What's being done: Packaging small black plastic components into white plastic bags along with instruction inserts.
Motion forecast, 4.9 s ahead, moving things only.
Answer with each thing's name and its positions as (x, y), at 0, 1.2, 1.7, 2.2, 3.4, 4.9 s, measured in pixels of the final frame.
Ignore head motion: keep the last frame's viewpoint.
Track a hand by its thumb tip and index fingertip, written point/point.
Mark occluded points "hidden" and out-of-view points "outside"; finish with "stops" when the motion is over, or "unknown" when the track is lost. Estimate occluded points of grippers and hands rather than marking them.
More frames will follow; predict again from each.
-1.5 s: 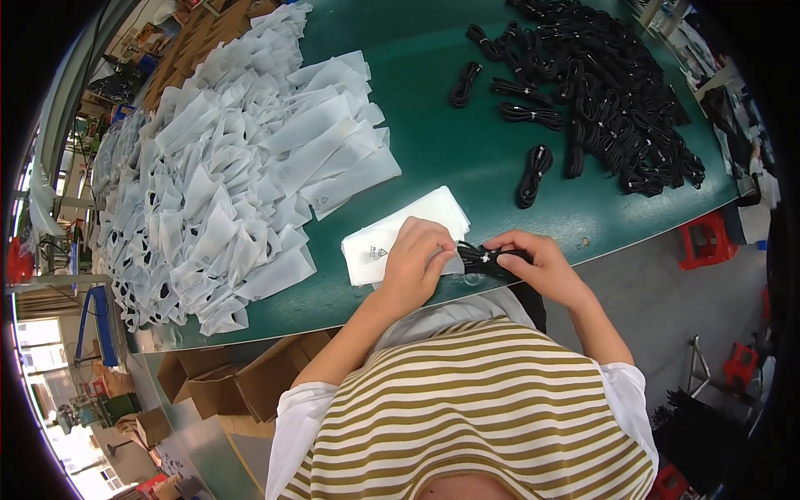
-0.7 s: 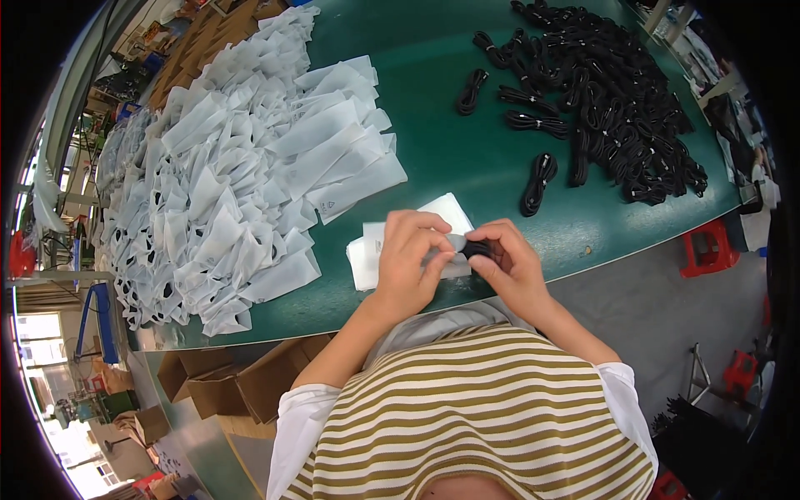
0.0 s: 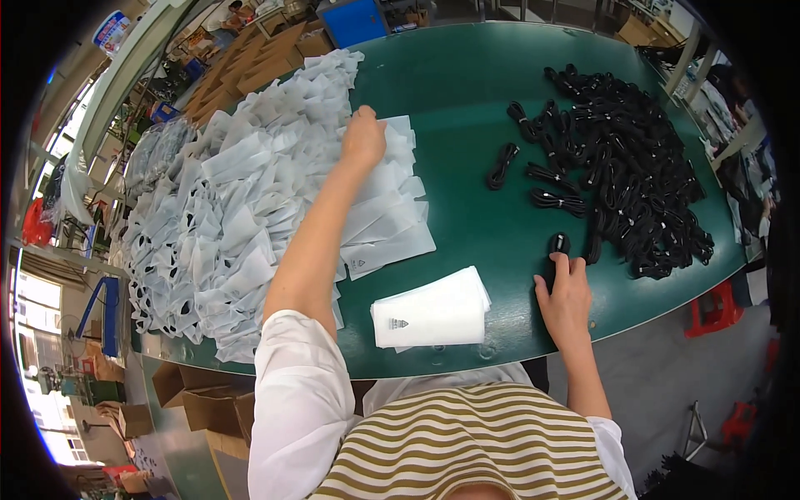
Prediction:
coiled black cable: (558, 256) (511, 325) hidden hidden hidden hidden
coiled black cable: (502, 165) (502, 165) (502, 165) (491, 159) (505, 324) hidden
coiled black cable: (594, 235) (594, 235) (594, 235) (594, 235) (594, 235) (585, 221)
translucent white plastic bag: (429, 312) (463, 313) (418, 254) (378, 130) hidden hidden
translucent white plastic bag: hidden hidden (432, 309) (432, 309) (452, 319) (348, 140)
left hand: (375, 116)/(368, 108) (483, 320)/(483, 317) (393, 226)/(401, 229) (375, 120)/(372, 113) (474, 315)/(474, 313) (371, 142)/(354, 126)
right hand: (544, 274)/(556, 251) (509, 330)/(505, 313) (499, 259)/(495, 232) (484, 179)/(491, 162) (510, 327)/(506, 307) (564, 223)/(568, 200)

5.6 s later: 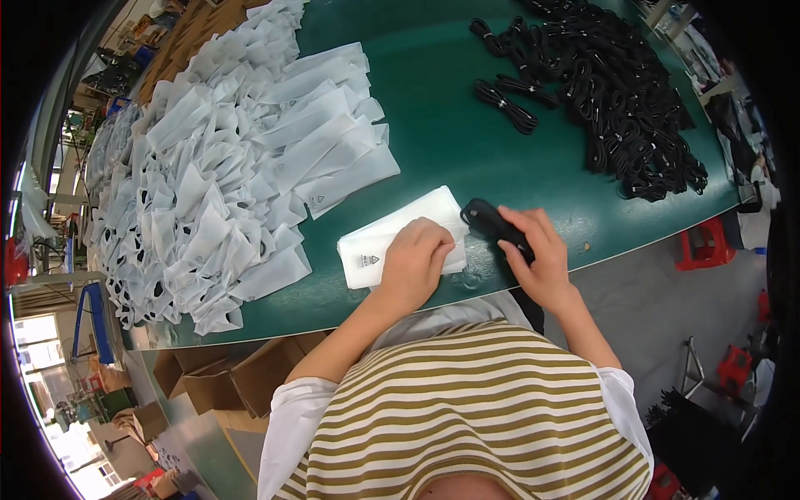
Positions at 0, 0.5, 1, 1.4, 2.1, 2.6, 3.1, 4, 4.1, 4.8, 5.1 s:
coiled black cable: (496, 227) (494, 253) hidden hidden hidden hidden hidden hidden hidden hidden hidden
coiled black cable: (505, 106) (505, 106) (505, 106) (502, 89) (495, 225) (494, 240) hidden hidden hidden hidden hidden
coiled black cable: (526, 90) (526, 90) (526, 90) (526, 90) (526, 90) (526, 90) (526, 90) (502, 154) (496, 179) (487, 258) (483, 245)
translucent white plastic bag: (400, 246) (422, 245) (362, 170) (299, 79) hidden hidden hidden hidden hidden hidden hidden
translucent white plastic bag: hidden hidden (392, 238) (392, 238) (406, 243) (415, 233) (416, 191) hidden hidden hidden hidden
translucent white plastic bag: hidden hidden hidden hidden hidden hidden hidden (401, 237) (403, 240) (415, 254) (411, 217)
left hand: (450, 247)/(446, 243) (458, 251)/(457, 249) (326, 152)/(332, 150) (284, 51)/(279, 52) (448, 243)/(445, 240) (461, 247)/(457, 240) (414, 183)/(413, 186) (451, 238)/(449, 228) (451, 240)/(449, 234) (458, 246)/(457, 246) (448, 243)/(445, 242)
right hand: (507, 241)/(506, 209) (490, 260)/(481, 236) (470, 210)/(462, 181) (515, 100)/(513, 79) (514, 236)/(510, 206) (493, 249)/(485, 221) (446, 237)/(429, 206) (514, 167)/(511, 152) (514, 194)/(511, 174) (502, 244)/(501, 243) (509, 229)/(509, 241)

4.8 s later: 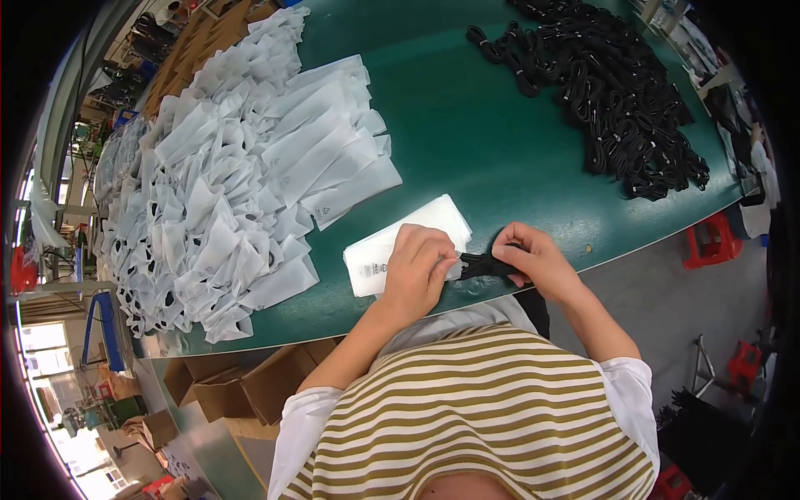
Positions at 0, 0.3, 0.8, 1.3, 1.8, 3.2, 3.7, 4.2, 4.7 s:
coiled black cable: (488, 265) (483, 253) (462, 255) (443, 241) hidden hidden hidden hidden hidden
batch of filled white bags: (330, 140) (330, 140) (330, 140) (330, 140) (330, 140) (329, 73) (326, 32) (325, 38) (325, 38)
translucent white plastic bag: (410, 264) (405, 229) (406, 255) (412, 246) (391, 208) hidden hidden hidden hidden
left hand: (451, 255)/(449, 255) (440, 252)/(436, 251) (427, 245)/(421, 242) (425, 239)/(417, 237) (358, 235)/(353, 194) (323, 105)/(291, 39) (322, 33)/outside (339, 52)/(317, 9) (429, 260)/(426, 237)
right hand: (494, 252)/(494, 251) (500, 237)/(501, 248) (480, 260)/(484, 258) (463, 244)/(456, 220) (444, 215)/(427, 211) (570, 108)/(566, 100) (567, 71)/(565, 62) (581, 80)/(597, 60) (535, 181)/(547, 143)

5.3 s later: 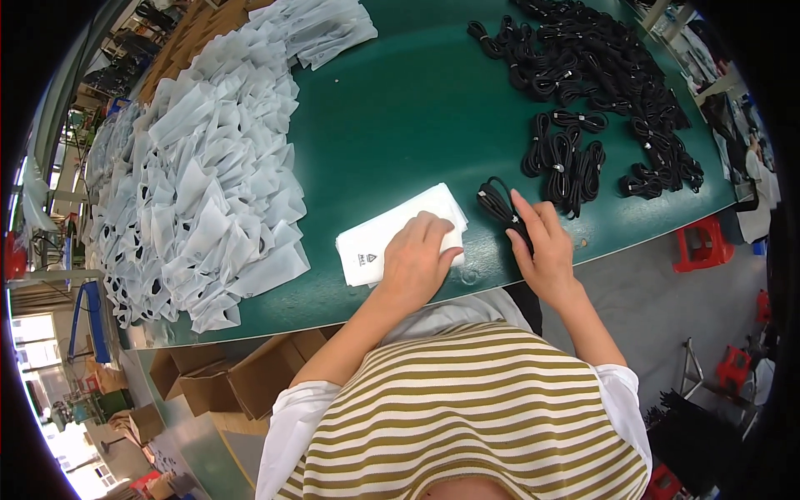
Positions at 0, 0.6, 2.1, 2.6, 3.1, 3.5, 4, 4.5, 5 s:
coiled black cable: (505, 212) (480, 238) (456, 227) hidden hidden hidden hidden hidden hidden
coiled black cable: (558, 172) (558, 172) (558, 172) (558, 172) (573, 173) (519, 200) (497, 225) (488, 242) (485, 234)
translucent white plastic bag: (399, 239) (400, 245) (392, 216) (429, 200) (355, 157) (357, 147) stops
left hand: (451, 243)/(446, 239) (438, 234)/(438, 232) (432, 222)/(426, 216) (428, 172)/(429, 178) (393, 143)/(390, 131) (457, 243)/(454, 236) (449, 239)/(445, 236) (451, 244)/(448, 239) (453, 233)/(448, 229)
right hand: (516, 232)/(514, 194) (504, 252)/(477, 231) (471, 246)/(466, 228) (455, 213)/(458, 200) (574, 165)/(581, 143) (518, 208)/(516, 176) (504, 232)/(495, 206) (499, 250)/(491, 226) (484, 243)/(476, 230)

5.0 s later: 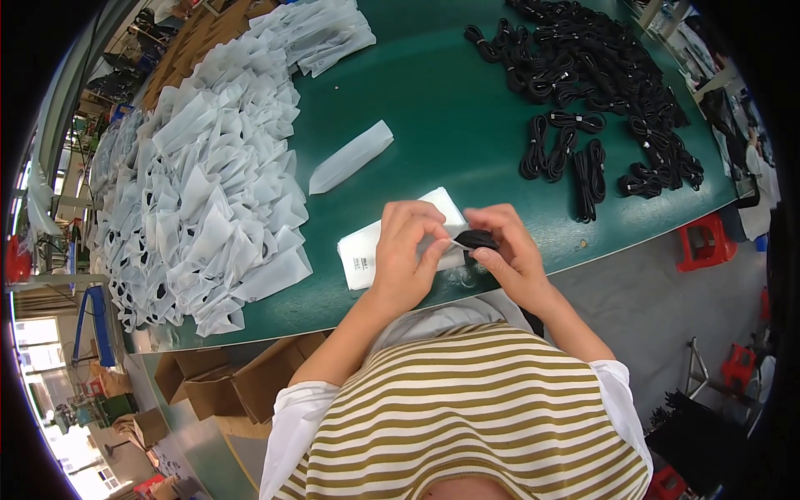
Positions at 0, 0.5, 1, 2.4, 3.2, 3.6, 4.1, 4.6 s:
coiled black cable: (534, 146) (539, 138) (504, 184) hidden hidden hidden hidden hidden
coiled black cable: (560, 154) (560, 154) (560, 154) (560, 154) (549, 151) (491, 218) (486, 258) hidden
translucent white plastic bag: (419, 244) (353, 174) (355, 190) stops
translucent white plastic bag: hidden (406, 249) (399, 244) (429, 225) (348, 167) stops
translucent white plastic bag: hidden hidden hidden hidden (400, 243) (399, 249) (412, 256) (369, 214)
left hand: (443, 239)/(438, 236) (339, 153)/(329, 150) (446, 246)/(445, 239) (435, 214)/(429, 211) (439, 243)/(440, 227) (437, 246)/(436, 241) (452, 260)/(449, 257) (334, 194)/(341, 192)
right hand: (474, 248)/(466, 237) (526, 150)/(532, 125) (502, 203)/(499, 178) (444, 244)/(441, 229) (554, 164)/(558, 147) (511, 225)/(499, 201) (484, 261)/(476, 244) (487, 234)/(481, 212)

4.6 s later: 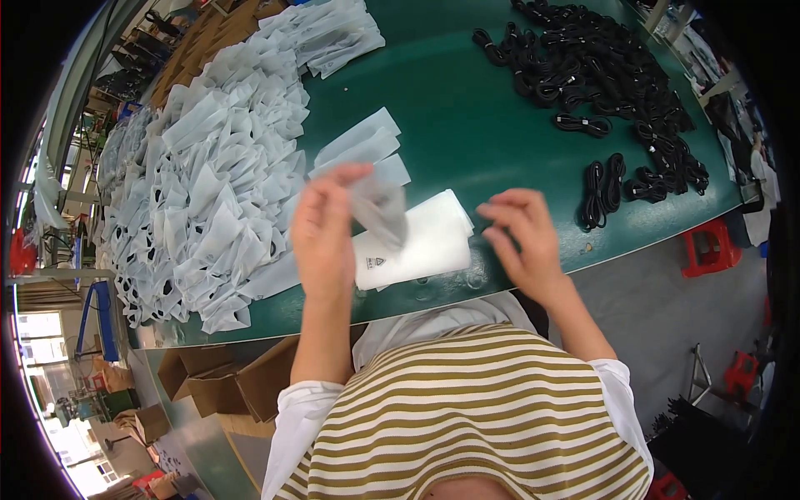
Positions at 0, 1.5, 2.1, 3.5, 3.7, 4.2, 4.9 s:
coiled black cable: (592, 195) (491, 265) (447, 208) hidden hidden hidden hidden
coiled black cable: (614, 182) (614, 182) (614, 182) (497, 231) (485, 247) (467, 226) hidden
bunch of coiled black cables: (666, 161) (666, 161) (666, 161) (666, 161) (666, 161) (666, 161) (686, 150)
translucent white plastic bag: (376, 209) (347, 149) (347, 149) hidden hidden hidden hidden
translucent white plastic bag: (416, 244) (426, 249) (436, 234) (347, 138) (347, 138) (347, 138) hidden
translucent white plastic bag: hidden hidden hidden (408, 247) (407, 250) (434, 237) (384, 116)
left hand: (342, 189)/(349, 187) (461, 259)/(462, 258) (430, 203)/(435, 208) (447, 238)/(444, 237) (447, 238)/(445, 237) (441, 226)/(437, 226) (374, 107)/(366, 104)
right hand: (492, 231)/(486, 209) (490, 254)/(487, 239) (456, 248)/(454, 220) (514, 236)/(509, 216) (500, 253)/(493, 236) (477, 247)/(469, 213) (673, 143)/(687, 139)

